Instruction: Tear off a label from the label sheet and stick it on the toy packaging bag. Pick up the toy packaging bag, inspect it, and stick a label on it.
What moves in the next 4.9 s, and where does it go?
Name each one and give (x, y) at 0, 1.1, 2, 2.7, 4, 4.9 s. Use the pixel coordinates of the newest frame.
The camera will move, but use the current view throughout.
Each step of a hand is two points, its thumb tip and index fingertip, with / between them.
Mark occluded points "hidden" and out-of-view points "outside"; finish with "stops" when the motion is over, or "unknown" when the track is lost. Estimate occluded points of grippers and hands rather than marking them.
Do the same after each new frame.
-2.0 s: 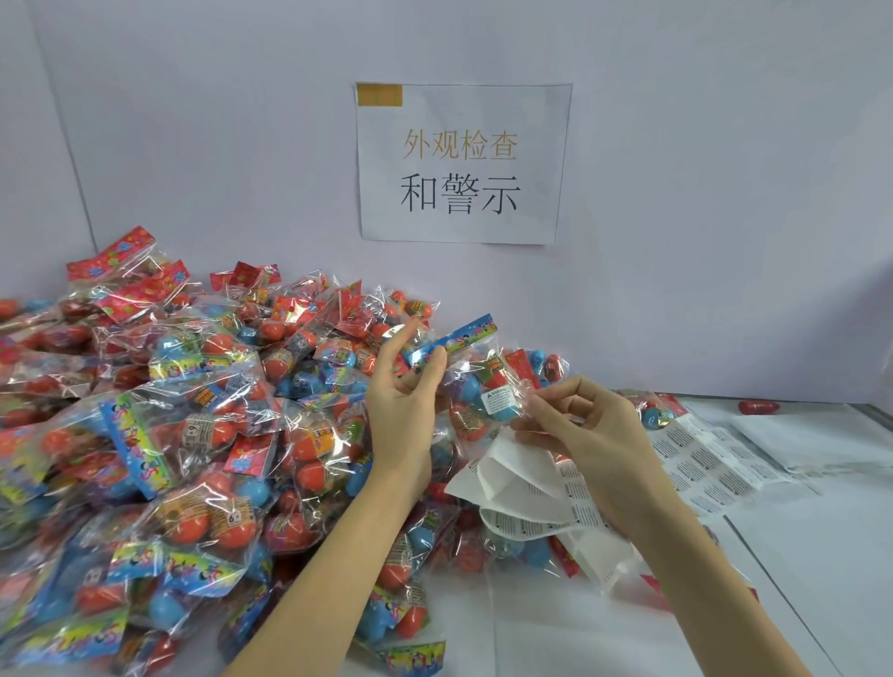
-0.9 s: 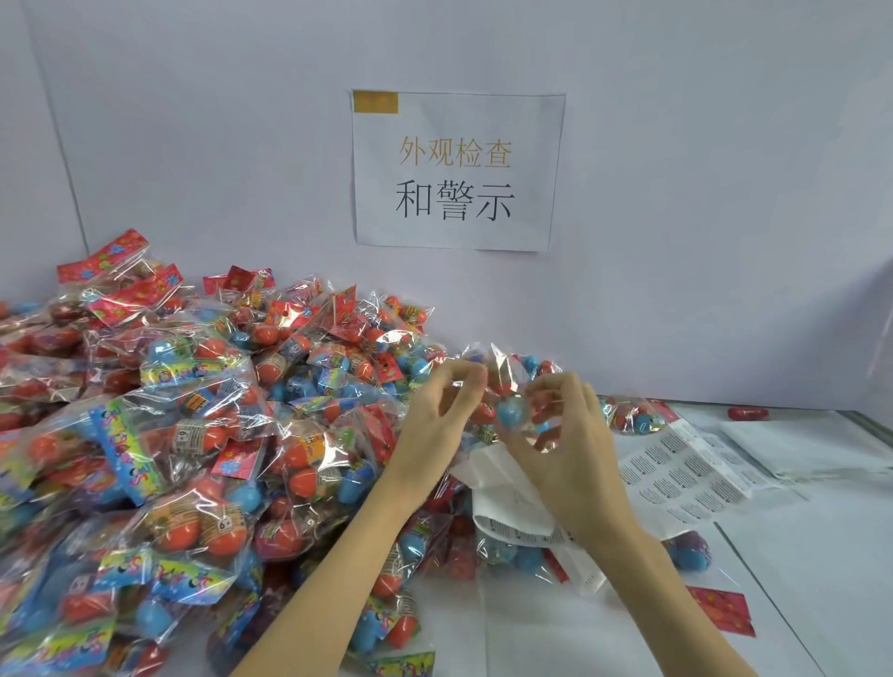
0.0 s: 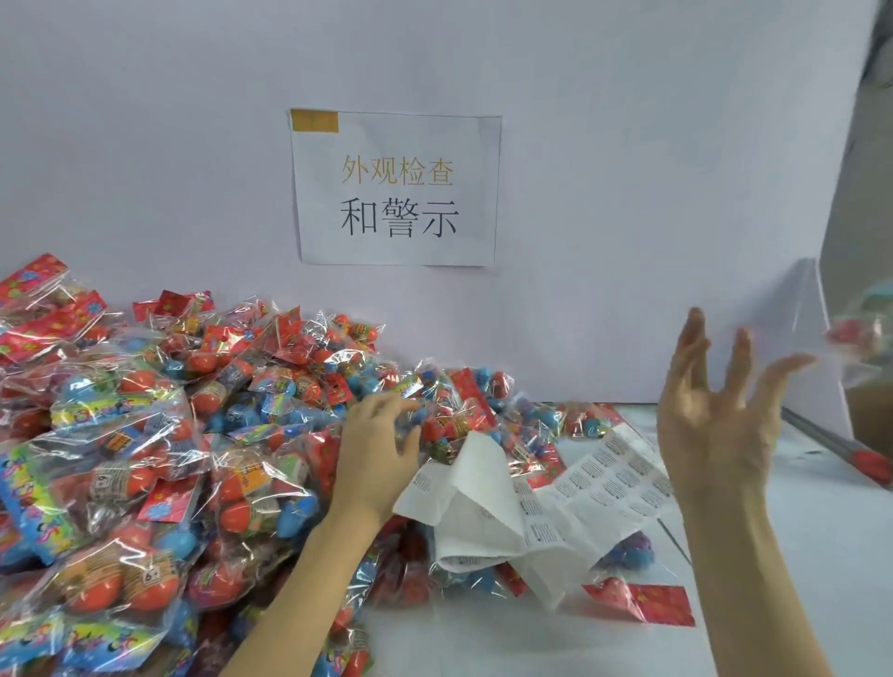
toy bag with red header: hidden (417, 360) (463, 410) (458, 407) (446, 409) (426, 391)
left hand: (414, 424)/(414, 396) (376, 375)/(387, 379) (429, 391)/(439, 380) (416, 388)/(413, 405) (442, 400)/(435, 387) (411, 382)/(417, 381)
right hand: (791, 346)/(732, 319) (488, 420)/(493, 399) (503, 388)/(485, 393) (520, 389)/(501, 410) (501, 392)/(480, 401) (470, 440)/(440, 412)

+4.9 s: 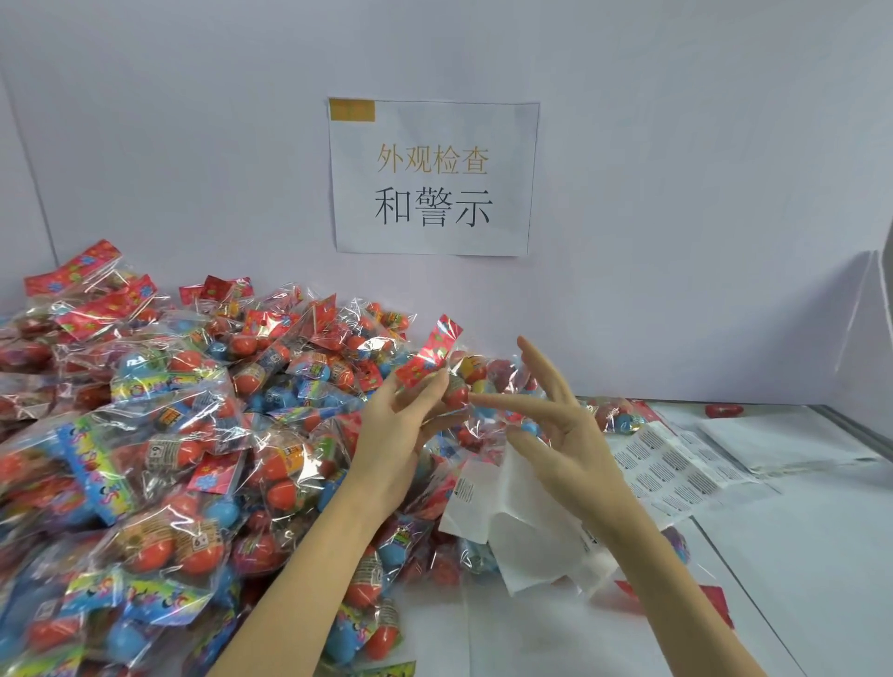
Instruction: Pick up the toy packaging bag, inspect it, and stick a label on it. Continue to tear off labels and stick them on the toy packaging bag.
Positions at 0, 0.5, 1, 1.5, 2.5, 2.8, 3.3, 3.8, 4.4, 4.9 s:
toy bag with red header: (458, 380) (461, 383) (440, 366) (432, 359) (439, 364) (449, 369) (456, 363) (453, 370) (462, 378) (453, 379)
white label sheet: (530, 519) (530, 519) (528, 544) (543, 481) (523, 455) (519, 456) (517, 461) (514, 469) stops
left hand: (444, 369)/(448, 369) (426, 363)/(443, 367) (456, 374)/(447, 366) (438, 394)/(464, 396) (492, 408)/(478, 392) (470, 393)/(470, 416) (502, 423)/(488, 403) (487, 413)/(483, 410) (482, 412)/(480, 425) (477, 409)/(472, 427)
right hand: (501, 429)/(473, 400) (515, 396)/(501, 400) (465, 440)/(466, 393) (550, 383)/(538, 394) (533, 391)/(550, 357) (525, 396)/(528, 363) (525, 395)/(526, 369) (517, 411)/(510, 396) (510, 418)/(507, 401) (513, 413)/(511, 407)

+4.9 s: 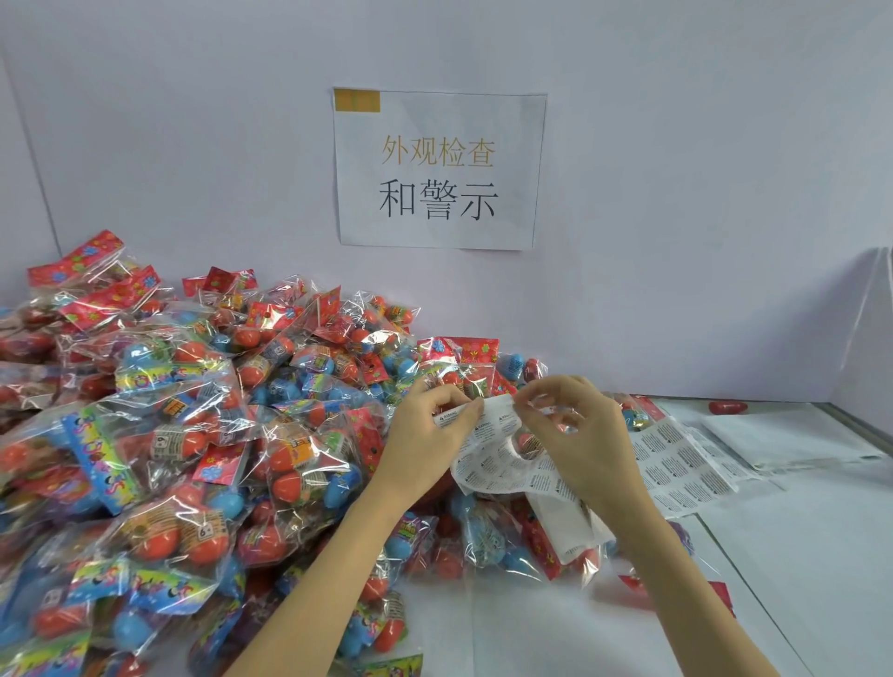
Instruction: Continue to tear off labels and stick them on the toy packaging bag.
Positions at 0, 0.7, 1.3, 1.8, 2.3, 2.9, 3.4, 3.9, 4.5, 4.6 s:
toy bag with red header: (458, 373) (445, 349) (467, 365) (468, 364) (463, 357) (481, 367) (642, 316) hidden hidden hidden
white label sheet: (516, 463) (524, 480) stops
small white label: (505, 406) (518, 374) (495, 403) (496, 406) (495, 396) (580, 381) (657, 368) hidden hidden hidden
left hand: (482, 403)/(477, 421) (457, 382)/(441, 326) (477, 384)/(477, 339) (488, 397)/(479, 339) (491, 389)/(470, 331) (502, 405)/(486, 338) (449, 355)/(426, 312) (436, 413)/(430, 383) (434, 377)/(427, 362) (439, 370)/(434, 363)
right hand: (518, 407)/(516, 401) (530, 382)/(528, 362) (508, 401)/(508, 400) (508, 401)/(507, 399) (529, 378)/(528, 368) (508, 391)/(495, 402) (630, 344)/(615, 330) (615, 353)/(581, 334) (528, 399)/(503, 390) (525, 397)/(500, 389)

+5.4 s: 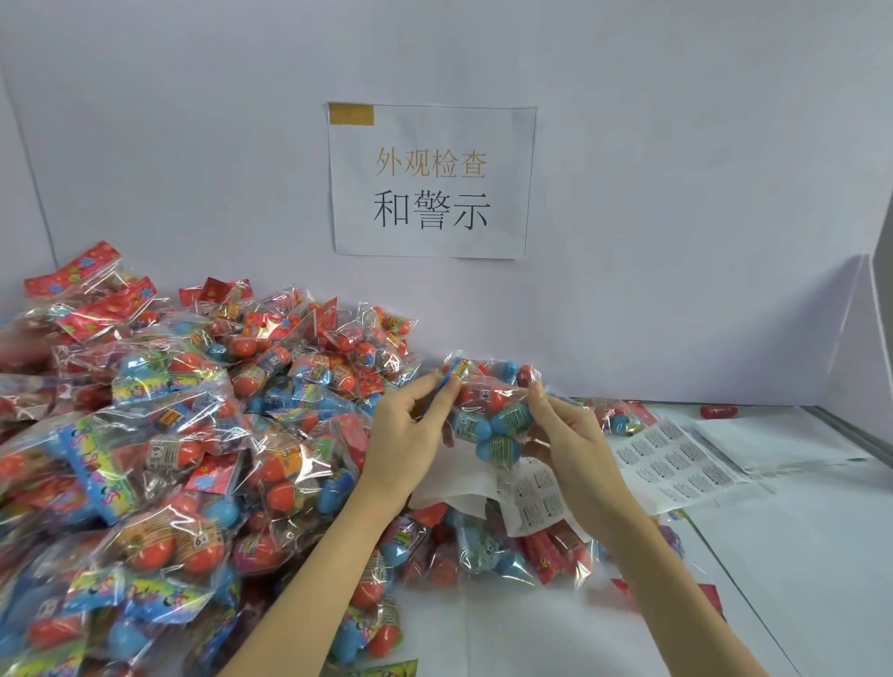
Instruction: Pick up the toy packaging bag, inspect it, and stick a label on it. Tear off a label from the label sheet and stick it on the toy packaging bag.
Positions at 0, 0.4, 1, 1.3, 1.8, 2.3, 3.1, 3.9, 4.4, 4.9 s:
toy bag with blue header: (488, 415) (498, 393) (449, 375) (467, 371) (489, 367) (463, 388) (454, 371) (477, 394) (443, 391) (437, 379)
white label sheet: (516, 489) (516, 489) (516, 489) (516, 489) (516, 489) (516, 489) (483, 514) (524, 472) (518, 461) (519, 462)
left hand: (453, 380)/(468, 403) (463, 380)/(451, 360) (452, 374)/(444, 362) (460, 377)/(446, 357) (467, 394)/(440, 356) (444, 376)/(442, 356) (448, 380)/(439, 361) (514, 449)/(499, 417) (472, 419)/(470, 398) (477, 411)/(466, 388)
right hand: (533, 381)/(491, 403) (549, 378)/(513, 406) (489, 409)/(475, 391) (501, 400)/(490, 399) (516, 395)/(517, 385) (506, 400)/(486, 408) (466, 437)/(451, 403) (543, 386)/(536, 393) (524, 427)/(499, 401) (521, 405)/(517, 388)

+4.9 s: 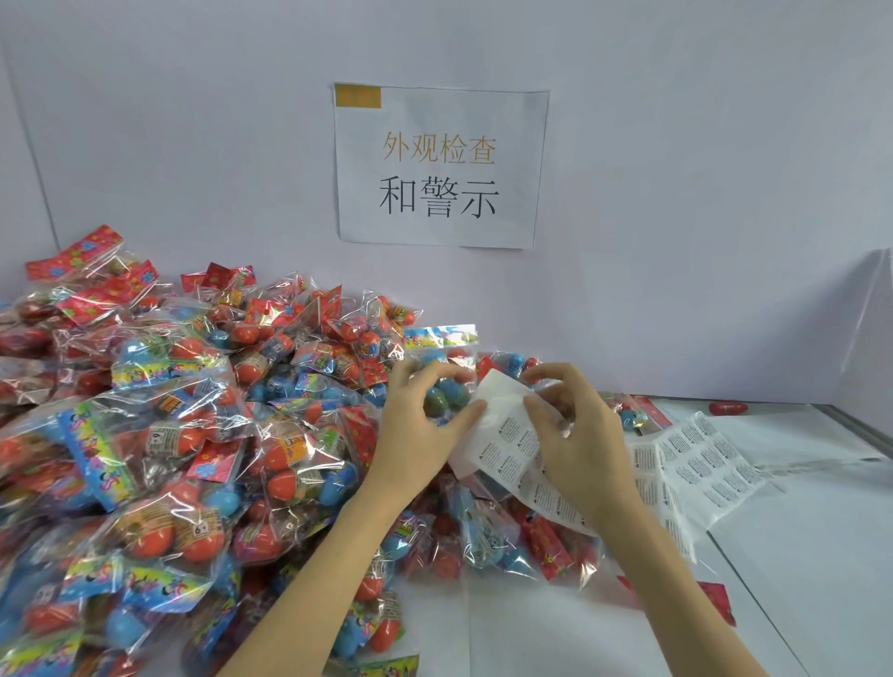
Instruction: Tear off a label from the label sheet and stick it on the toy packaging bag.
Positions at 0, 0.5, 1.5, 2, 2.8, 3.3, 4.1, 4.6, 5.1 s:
toy bag with blue header: (442, 370) (480, 388) (485, 396) (467, 391) (463, 369) (466, 370) (466, 365) (474, 369) (485, 374)
white label sheet: (527, 455) (535, 460) (545, 460) (562, 462) (544, 500) stops
small white label: hidden hidden hidden (554, 373) (496, 399) (496, 400) (497, 399) (502, 401) hidden
left hand: (483, 403)/(472, 379) (513, 426)/(506, 412) (503, 410)/(510, 437) (470, 376)/(500, 396) (471, 388)/(478, 342) (483, 394)/(480, 344) (486, 391)/(479, 342) (490, 395)/(481, 343) (497, 404)/(489, 353)
right hand: (528, 398)/(525, 380) (535, 390)/(532, 374) (532, 394)/(525, 390) (572, 369)/(563, 360) (514, 393)/(524, 362) (513, 392)/(524, 364) (511, 387)/(514, 387) (522, 382)/(508, 370) (506, 389)/(511, 388)

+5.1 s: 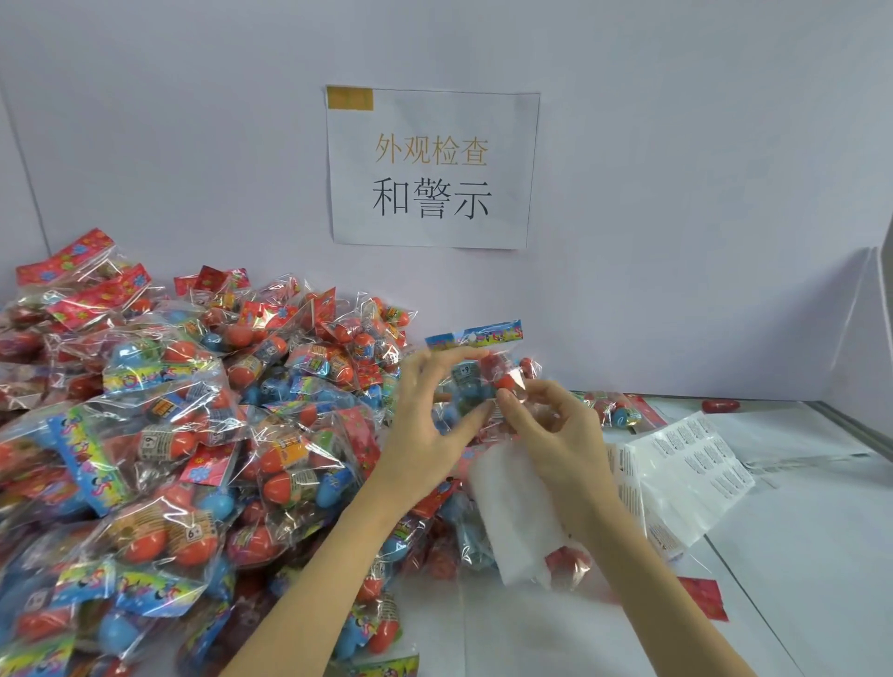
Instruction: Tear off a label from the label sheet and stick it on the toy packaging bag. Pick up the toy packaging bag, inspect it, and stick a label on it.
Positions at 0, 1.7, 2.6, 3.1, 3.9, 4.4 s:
toy bag with red header: hidden hidden (446, 349) (510, 385) (498, 404) (480, 381)
left hand: (491, 404)/(483, 354) (442, 436)/(444, 393) (439, 370)/(412, 319) (486, 402)/(467, 338) (461, 378)/(483, 378) (430, 364)/(441, 354)
right hand: (499, 389)/(504, 388) (592, 372)/(584, 333) (530, 386)/(520, 355) (521, 385)/(515, 371) (530, 377)/(512, 381) (545, 368)/(527, 417)

